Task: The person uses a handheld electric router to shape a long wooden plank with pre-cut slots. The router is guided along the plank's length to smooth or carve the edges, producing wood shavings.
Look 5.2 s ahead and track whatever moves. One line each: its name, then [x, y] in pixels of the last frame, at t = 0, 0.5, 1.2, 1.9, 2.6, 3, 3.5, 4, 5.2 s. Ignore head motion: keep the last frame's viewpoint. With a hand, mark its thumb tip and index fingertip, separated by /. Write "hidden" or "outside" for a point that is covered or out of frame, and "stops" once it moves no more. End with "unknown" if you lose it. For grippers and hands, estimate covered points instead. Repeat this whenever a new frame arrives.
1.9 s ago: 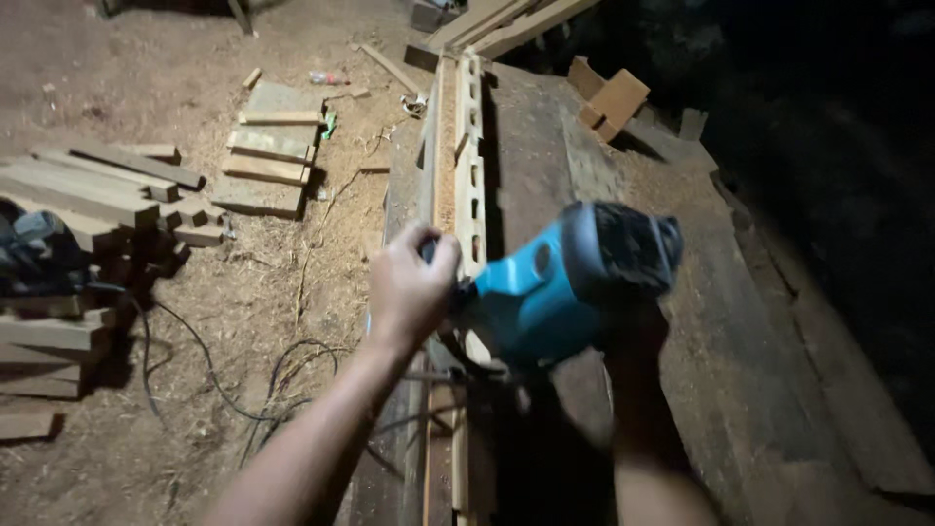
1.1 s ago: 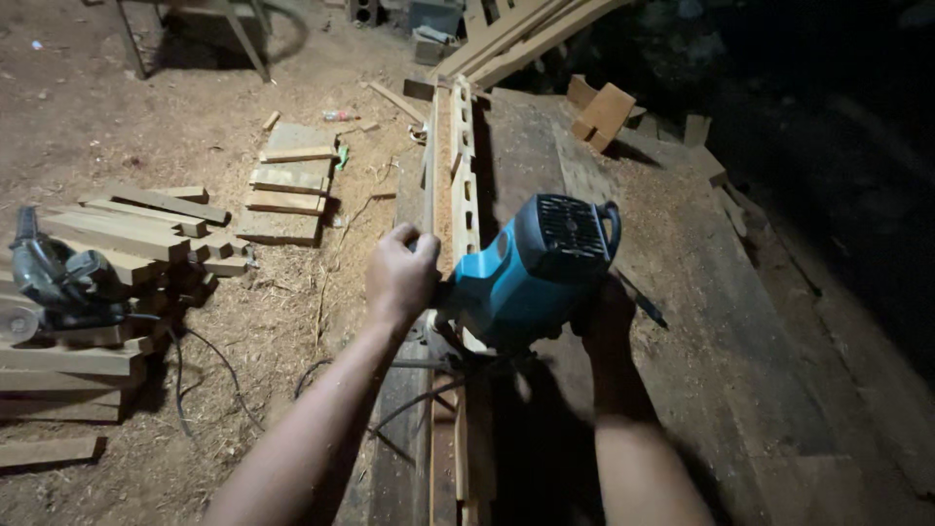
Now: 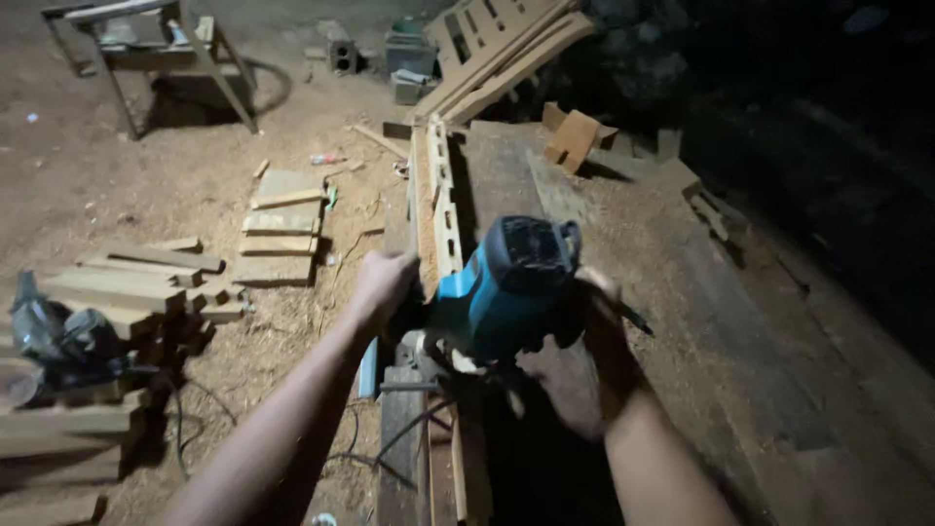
left hand: [412, 257]/[418, 277] [409, 263]/[415, 284] [407, 277]/[411, 294] [405, 263]/[405, 282] [398, 277]/[398, 292] [401, 269]/[405, 287] [398, 278]/[403, 295] [401, 254]/[397, 265] [402, 263]/[398, 269]

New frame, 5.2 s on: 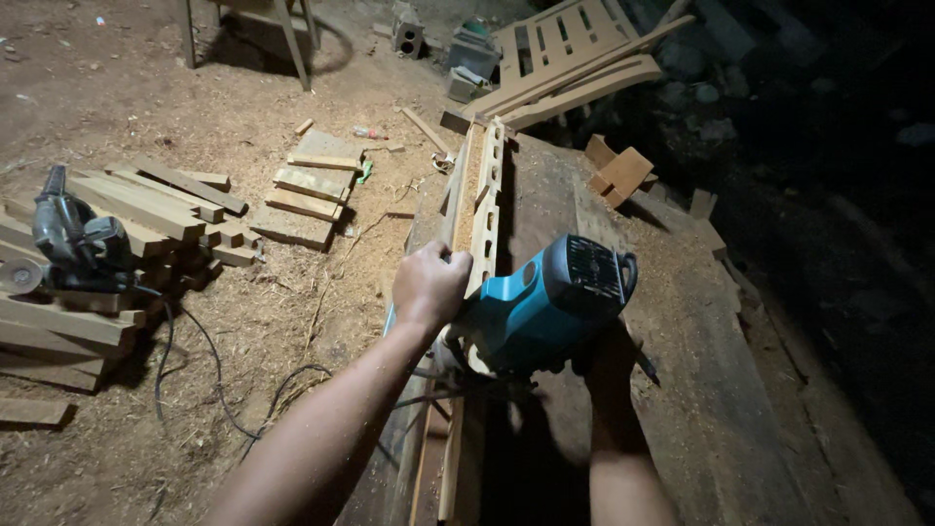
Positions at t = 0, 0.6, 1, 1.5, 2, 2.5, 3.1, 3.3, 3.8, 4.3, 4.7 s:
teal and black electric router: [541, 311] [541, 315] [555, 297] [544, 305] [538, 304] [533, 308] [530, 290] [531, 302] [529, 299] [536, 319] [536, 309]
right hand: [601, 320]/[589, 324] [618, 309]/[600, 320] [630, 305]/[616, 325] [605, 310]/[596, 314] [610, 307]/[596, 315] [591, 316]/[574, 320] [576, 323]/[572, 333] [584, 322]/[572, 330] [584, 318]/[569, 326] [597, 327]/[576, 333] [594, 323]/[580, 331]

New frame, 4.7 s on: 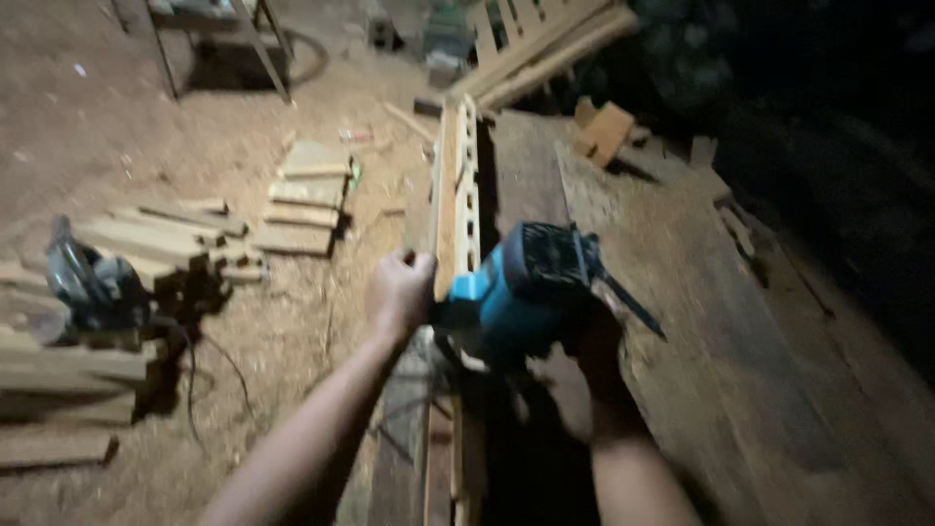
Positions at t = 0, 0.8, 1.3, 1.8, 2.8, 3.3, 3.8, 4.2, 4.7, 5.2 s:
right hand: [583, 300]/[571, 310] [581, 304]/[569, 309] [600, 287]/[588, 305] [596, 287]/[584, 307] [599, 289]/[585, 305] [606, 293]/[590, 306] [602, 291]/[583, 305] [600, 288]/[585, 304] [606, 289]/[587, 292] [603, 291]/[584, 294]

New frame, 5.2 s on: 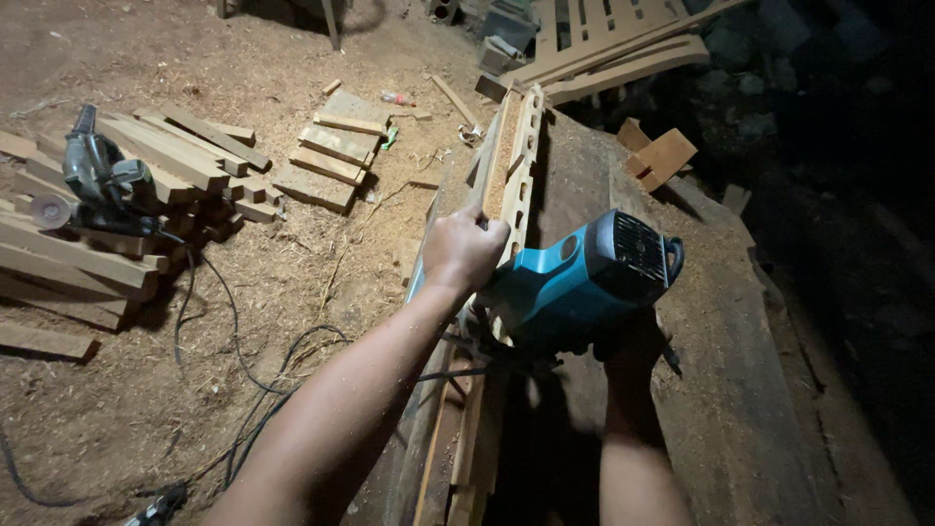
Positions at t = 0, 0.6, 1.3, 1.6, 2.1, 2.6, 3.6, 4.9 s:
teal and black electric router: [576, 289] [559, 273] [554, 282] [556, 275] [563, 277] [571, 269] [556, 281] [556, 296]
left hand: [496, 222]/[483, 225] [485, 217]/[474, 225] [484, 218]/[471, 229] [483, 215]/[471, 227] [493, 232]/[480, 233] [494, 214]/[482, 227] [491, 221]/[478, 232] [491, 234]/[491, 252]
right hand: [643, 300]/[623, 299] [633, 286]/[615, 296] [618, 295]/[604, 299] [625, 293]/[611, 297] [634, 306]/[618, 299] [643, 293]/[619, 307] [632, 299]/[607, 304] [626, 280]/[615, 288]

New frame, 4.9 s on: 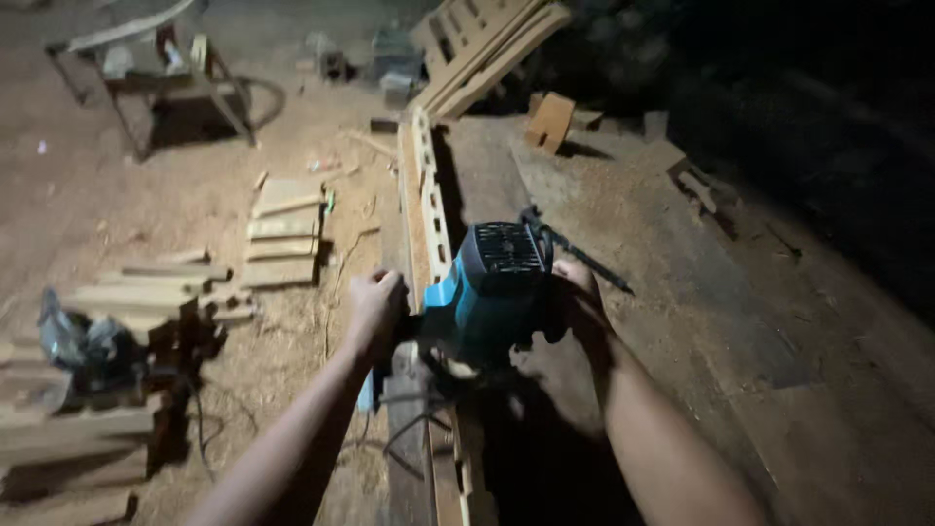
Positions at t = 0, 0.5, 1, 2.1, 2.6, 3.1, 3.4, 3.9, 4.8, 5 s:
teal and black electric router: [486, 297] [481, 288] [486, 272] [485, 277] [482, 289] [488, 272] [488, 280] [491, 284] [499, 273] [492, 282]
left hand: [395, 268]/[403, 284] [391, 266]/[394, 281] [391, 276]/[392, 282] [392, 266]/[397, 282] [396, 265]/[400, 282] [391, 246]/[391, 266] [393, 253]/[391, 270] [392, 257]/[389, 271] [391, 249]/[389, 264] [389, 257]/[387, 271]
right hand: [549, 252]/[544, 264] [542, 254]/[539, 266] [546, 253]/[543, 265] [544, 252]/[545, 265] [542, 252]/[546, 264] [559, 258]/[555, 282] [556, 257]/[551, 279] [559, 260]/[554, 276] [568, 254]/[560, 271] [560, 255]/[552, 273]

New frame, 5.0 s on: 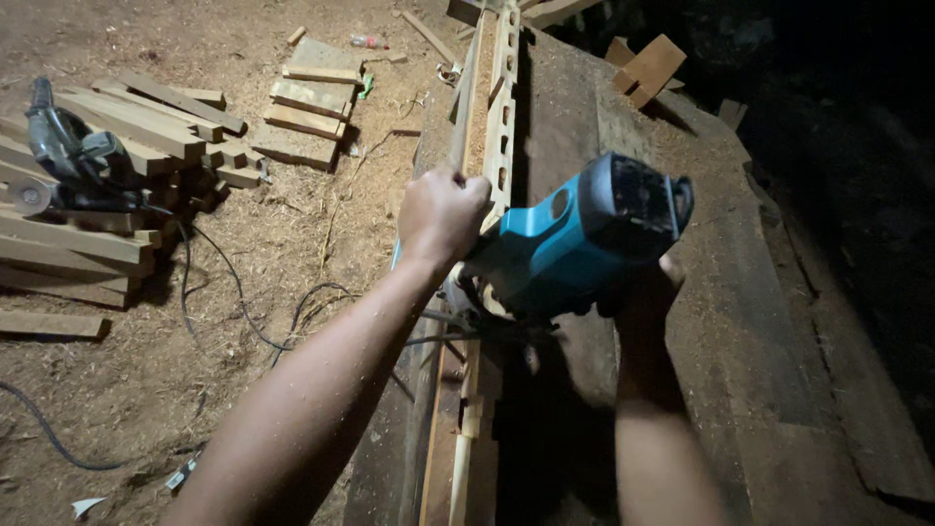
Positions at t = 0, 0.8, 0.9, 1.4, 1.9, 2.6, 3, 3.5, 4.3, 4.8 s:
teal and black electric router: [570, 243] [568, 233] [573, 231] [567, 234] [566, 231] [547, 227] [553, 237] [553, 246] [559, 249] [573, 242]
left hand: [478, 182]/[465, 195] [475, 174]/[461, 190] [471, 177]/[462, 191] [473, 173]/[463, 193] [475, 176]/[467, 192] [470, 181]/[460, 203] [475, 184]/[462, 210] [459, 193]/[450, 209] [467, 193]/[456, 210] [479, 171]/[464, 192]
right hand: [647, 238]/[630, 253] [643, 236]/[622, 248] [642, 239]/[625, 247] [640, 235]/[635, 252] [644, 240]/[626, 245] [633, 240]/[603, 249] [639, 248]/[618, 257] [622, 251]/[616, 260] [632, 245]/[623, 260] [653, 239]/[636, 263]

